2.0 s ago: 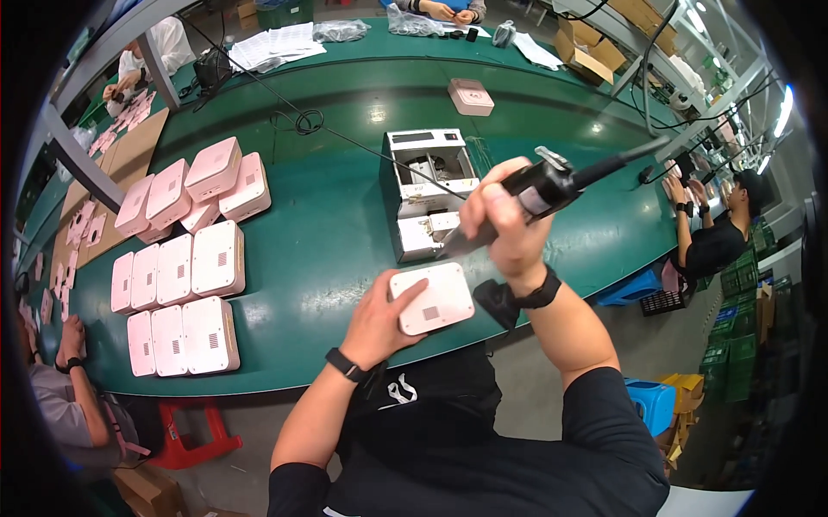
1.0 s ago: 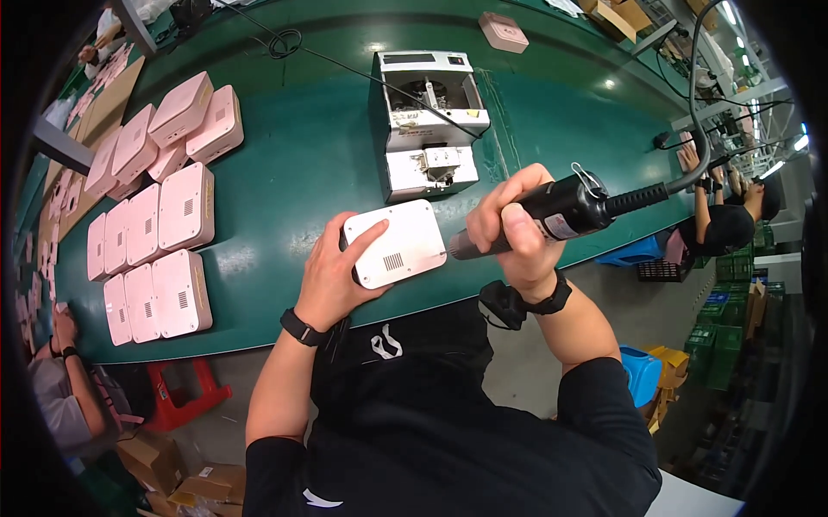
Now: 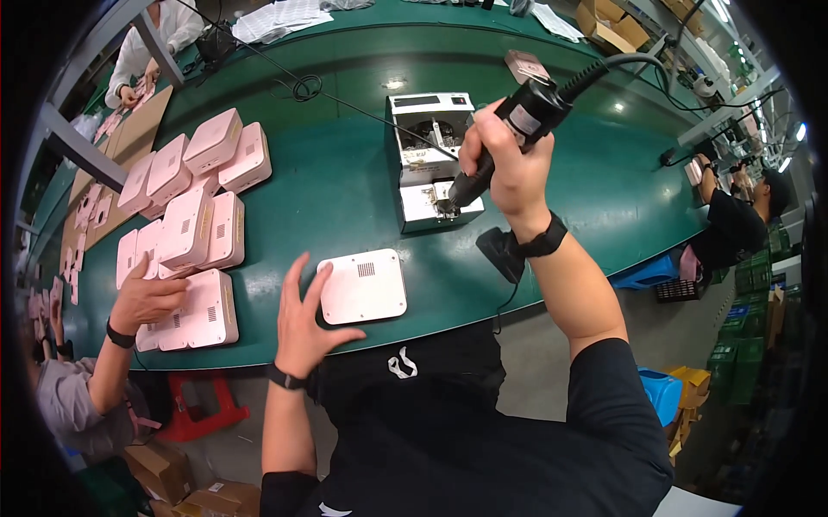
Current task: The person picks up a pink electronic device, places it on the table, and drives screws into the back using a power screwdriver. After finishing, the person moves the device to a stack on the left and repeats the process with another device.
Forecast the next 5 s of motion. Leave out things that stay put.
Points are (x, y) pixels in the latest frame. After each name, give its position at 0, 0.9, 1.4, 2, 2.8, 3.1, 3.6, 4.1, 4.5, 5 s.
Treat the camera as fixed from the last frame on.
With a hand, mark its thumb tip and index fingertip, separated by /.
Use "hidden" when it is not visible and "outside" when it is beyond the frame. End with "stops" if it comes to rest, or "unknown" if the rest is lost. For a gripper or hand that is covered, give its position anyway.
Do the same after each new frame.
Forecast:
black power screwdriver: (508, 137) (500, 188) (527, 165) (498, 166) (516, 182) (546, 235) (550, 249) (559, 220) (554, 205) (550, 279)
pink electronic device: (362, 286) (405, 285) (409, 289) (437, 278) (423, 287) (356, 311) (419, 42) stops
pink electronic device: (186, 229) (186, 229) (186, 229) (186, 229) (186, 229) (186, 229) (186, 229) (183, 225) (332, 284) (423, 281)
left hand: (356, 322)/(329, 263) (399, 323)/(396, 262) (403, 325)/(396, 266) (430, 316)/(427, 256) (418, 324)/(410, 266) (349, 326)/(337, 286) (388, 237)/(371, 202) (197, 254)/(163, 229) (324, 332)/(324, 284) (410, 314)/(387, 242)
right hand: (483, 119)/(481, 123) (465, 184)/(467, 186) (496, 143)/(492, 144) (465, 154)/(465, 159) (494, 162)/(494, 157) (522, 224)/(533, 217) (524, 235)/(533, 229) (542, 199)/(542, 201) (526, 197)/(534, 193) (518, 269)/(535, 259)

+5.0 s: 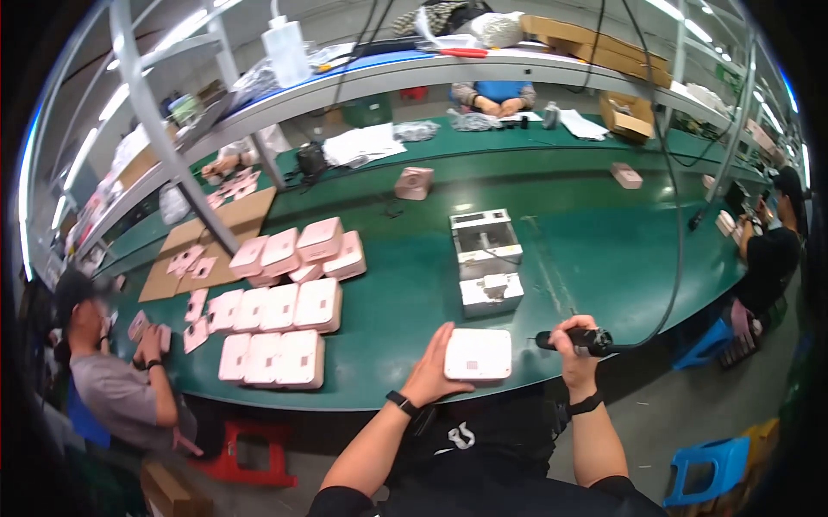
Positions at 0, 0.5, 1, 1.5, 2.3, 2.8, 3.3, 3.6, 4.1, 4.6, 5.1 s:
black power screwdriver: (577, 341) (580, 349) (584, 337) (577, 309) (571, 295) (538, 240) (561, 262) (556, 266) (551, 261) (541, 252) (528, 259)
pink electronic device: (479, 355) (478, 357) (474, 354) (465, 366) (492, 345) (488, 339) (487, 337) (487, 337) (487, 338) hidden hidden
left hand: (468, 385)/(451, 324) (476, 388)/(449, 323) (468, 391)/(438, 327) (460, 405)/(426, 341) (473, 382)/(491, 338) (472, 375)/(487, 331) stops
right hand: (550, 336)/(563, 327) (564, 337)/(575, 330) (566, 328)/(577, 322) (552, 307)/(563, 298) (550, 293)/(561, 283) (511, 227)/(515, 225) (549, 252)/(549, 246) (541, 259)/(543, 254) (536, 253)/(538, 249) (521, 242)/(520, 238) (504, 260)/(508, 255)

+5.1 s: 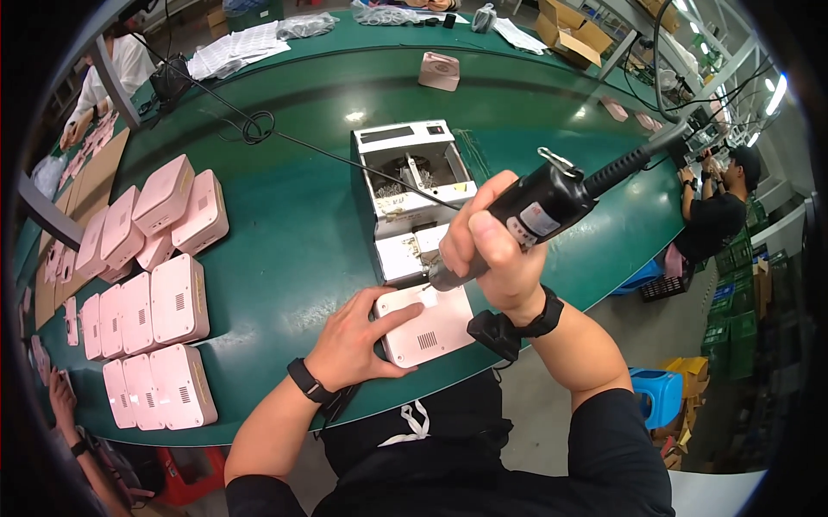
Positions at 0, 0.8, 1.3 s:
black power screwdriver: (517, 220) (536, 216) (475, 247)
right hand: (473, 219)/(477, 207) (511, 187)/(501, 177) (415, 255)/(428, 233)

